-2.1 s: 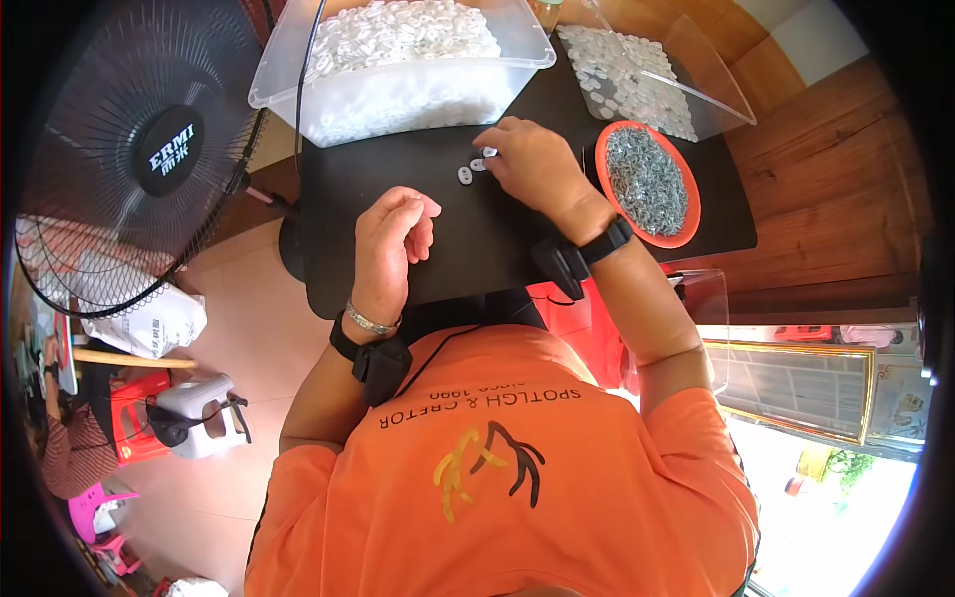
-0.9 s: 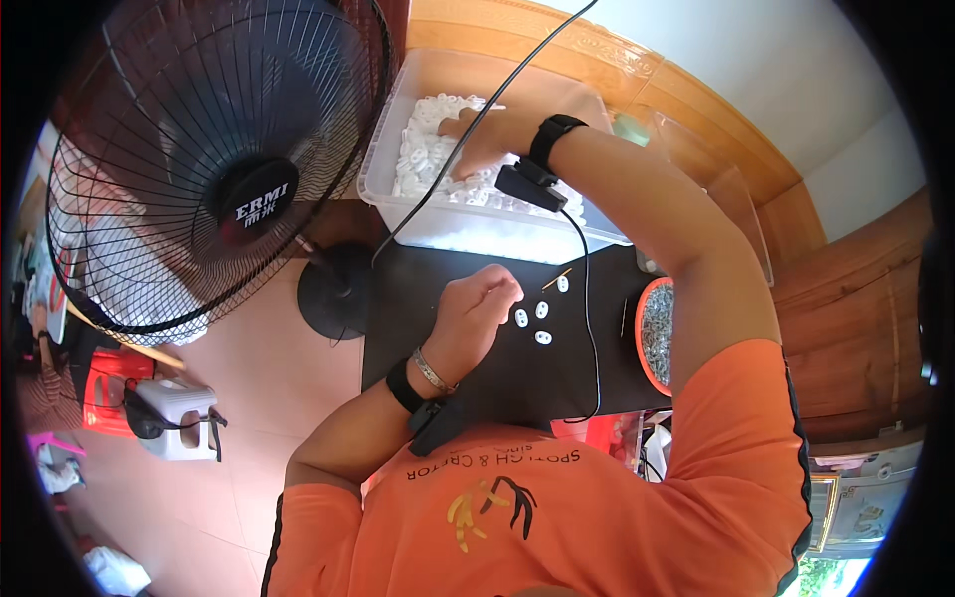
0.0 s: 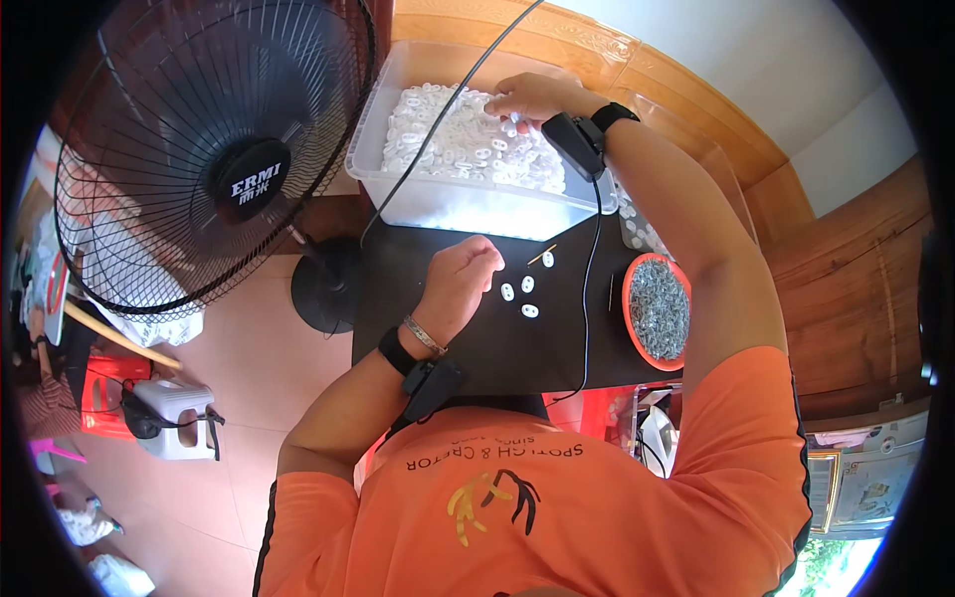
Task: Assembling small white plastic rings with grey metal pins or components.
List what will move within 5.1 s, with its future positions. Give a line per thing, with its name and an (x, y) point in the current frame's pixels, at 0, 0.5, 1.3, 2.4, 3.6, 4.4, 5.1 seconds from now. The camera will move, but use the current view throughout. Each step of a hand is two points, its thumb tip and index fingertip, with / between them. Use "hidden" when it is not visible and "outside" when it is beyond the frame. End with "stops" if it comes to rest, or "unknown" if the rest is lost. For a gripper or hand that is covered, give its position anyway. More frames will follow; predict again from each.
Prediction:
handful of white plastic rings: (515, 124) (614, 160) (533, 288) (528, 269) stops
right hand: (486, 117)/(497, 117) (594, 153)/(587, 148) (530, 267)/(529, 251) (536, 295)/(531, 283) (546, 314)/(541, 304) (552, 305)/(549, 298) (545, 299)/(541, 293)

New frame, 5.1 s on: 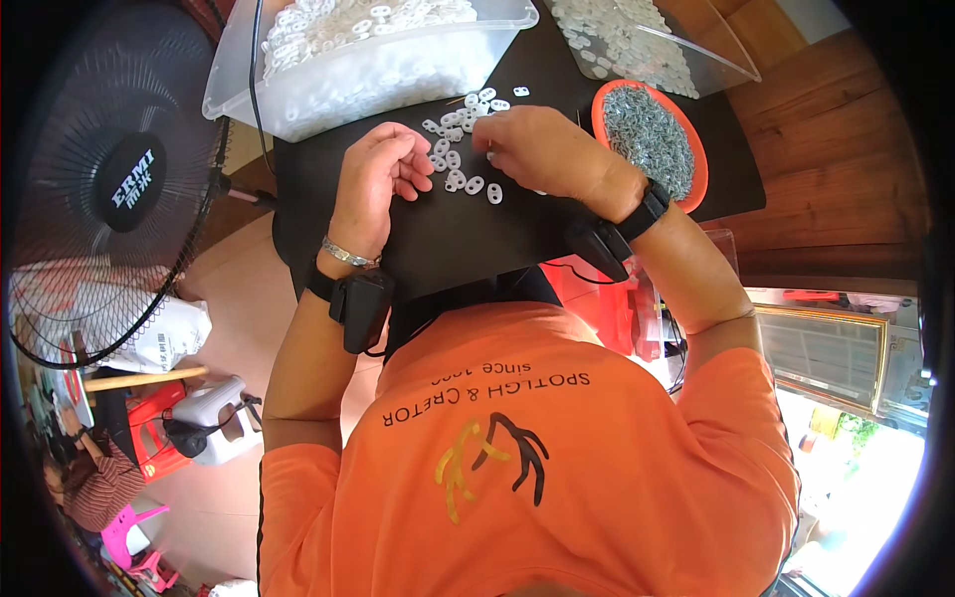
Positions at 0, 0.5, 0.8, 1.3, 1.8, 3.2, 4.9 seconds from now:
white oval plastic ring: hidden (481, 149) (494, 167) (506, 179) (493, 189) (492, 187) hidden
left hand: (405, 135)/(422, 149) (482, 165)/(493, 184) (496, 173)/(499, 187) (501, 180)/(507, 197) (481, 181)/(491, 200) (485, 184)/(495, 201) unknown
right hand: (499, 157)/(493, 152) (497, 146)/(490, 143) (512, 172)/(505, 172) (524, 193)/(523, 187) (655, 99)/(640, 75) (659, 151)/(647, 143) (649, 129)/(657, 139)

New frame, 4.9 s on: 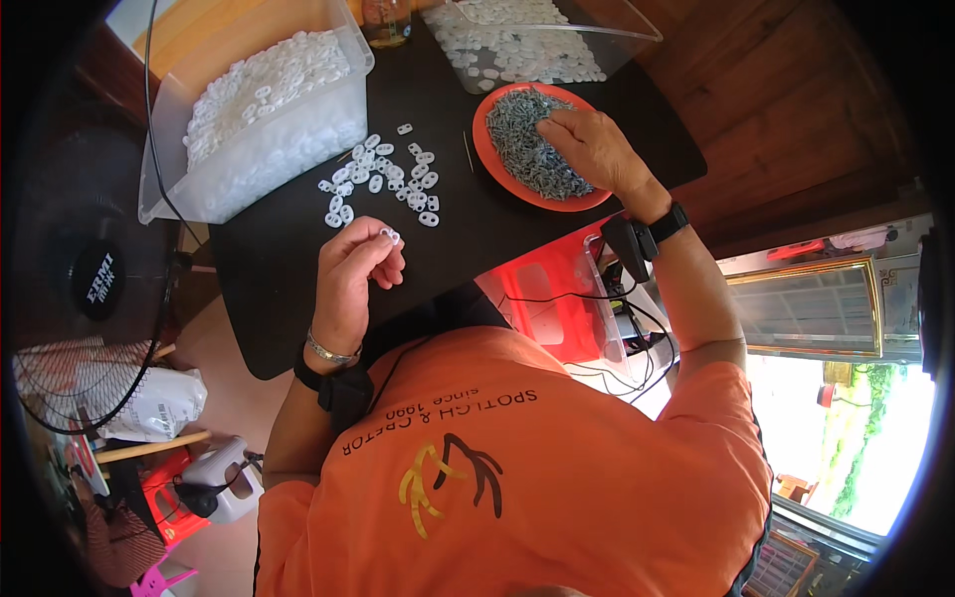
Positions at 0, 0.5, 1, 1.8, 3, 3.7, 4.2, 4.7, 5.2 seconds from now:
white oval plastic ring: hidden (401, 231) (374, 244) (358, 263) stops
grey metal pin: hidden (474, 168) (377, 237) (359, 259) (350, 248) (355, 248) stops
white oval plastic ring: hidden hidden hidden hidden (371, 229) (365, 238) (364, 242) stops
right hand: (542, 128)/(557, 136) (489, 167)/(485, 167) (389, 233)/(387, 233) (373, 258)/(373, 255) (375, 227)/(357, 220) (369, 233)/(355, 228) (369, 238)/(358, 231) stops

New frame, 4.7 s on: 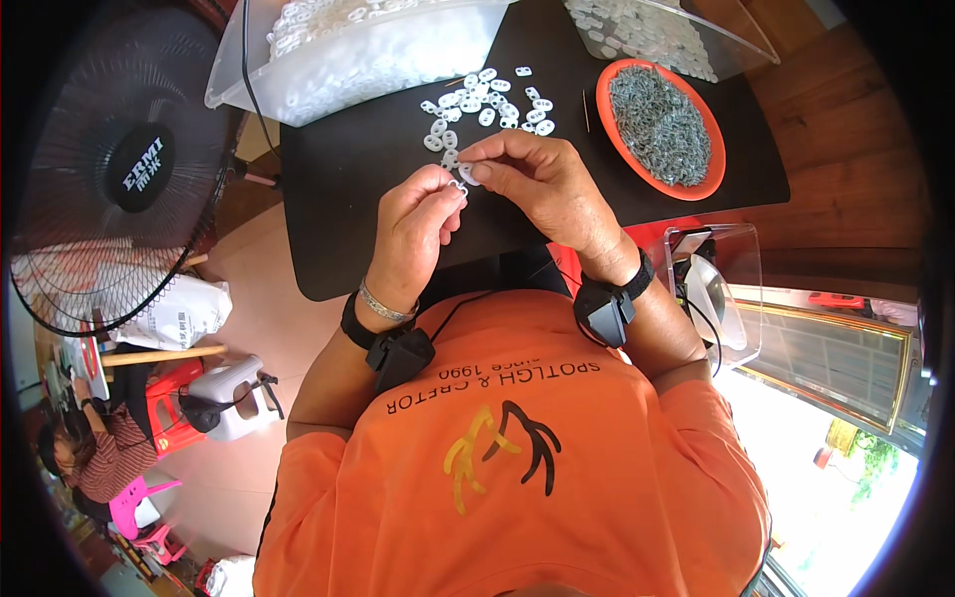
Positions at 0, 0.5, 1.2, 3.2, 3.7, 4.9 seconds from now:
left hand: (455, 188)/(460, 207) (455, 188)/(462, 210) (451, 185)/(467, 198) (443, 192)/(464, 211) (415, 187)/(443, 204) (442, 196)/(463, 213)
right hand: (477, 172)/(464, 162) (477, 177)/(462, 165) (464, 209)/(455, 167) (462, 220)/(459, 195) outside (503, 117)/(504, 112)

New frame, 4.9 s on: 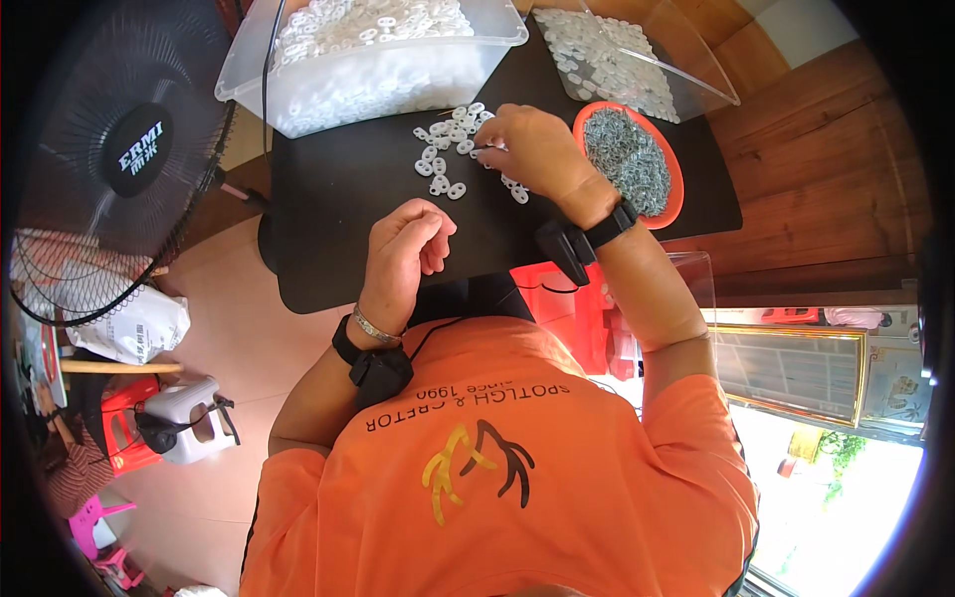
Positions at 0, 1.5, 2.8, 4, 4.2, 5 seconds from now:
grey metal pin: hidden hidden (467, 201) (450, 216) (448, 218) (448, 225)
left hand: (432, 217)/(450, 235) (456, 216)/(459, 237) (462, 208)/(467, 228) (453, 224)/(457, 243) (445, 221)/(452, 239) (445, 226)/(448, 244)
right hand: (487, 149)/(488, 144) (616, 166)/(617, 158) (480, 190)/(475, 206) (461, 217)/(467, 226) (464, 207)/(458, 215) (463, 219)/(463, 218)

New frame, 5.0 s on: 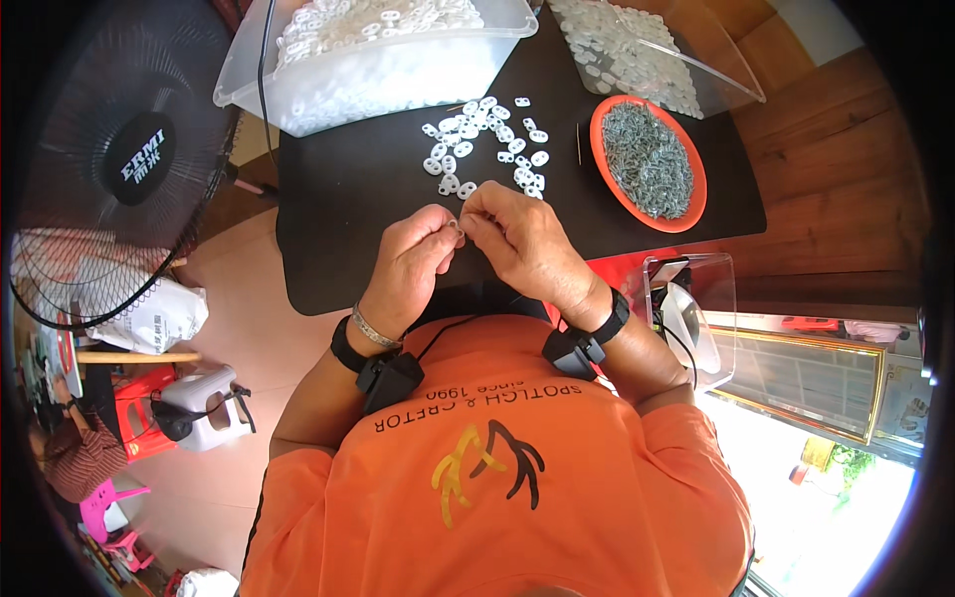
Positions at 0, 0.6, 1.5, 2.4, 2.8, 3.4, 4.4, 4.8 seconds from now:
white oval plastic ring: (452, 227) (448, 222) hidden hidden (337, 239) (334, 244) (336, 244) (410, 204)
grey metal pin: (457, 225) (456, 216) hidden hidden hidden (333, 237) (337, 236) (414, 195)
white oval plastic ring: hidden hidden hidden hidden hidden hidden (347, 238) (428, 205)
left hand: (454, 226)/(458, 245) (445, 220)/(452, 242) (467, 222)/(473, 230) (443, 287)/(448, 293) (320, 244)/(341, 249) (320, 245)/(337, 246) (325, 242)/(345, 245) (398, 204)/(420, 216)
right hand: (472, 219)/(472, 219) (548, 153)/(545, 143) (551, 181)/(551, 178) (526, 298)/(520, 294) (518, 228)/(515, 214) (507, 199)/(503, 182) (531, 245)/(530, 231) (556, 304)/(546, 288)

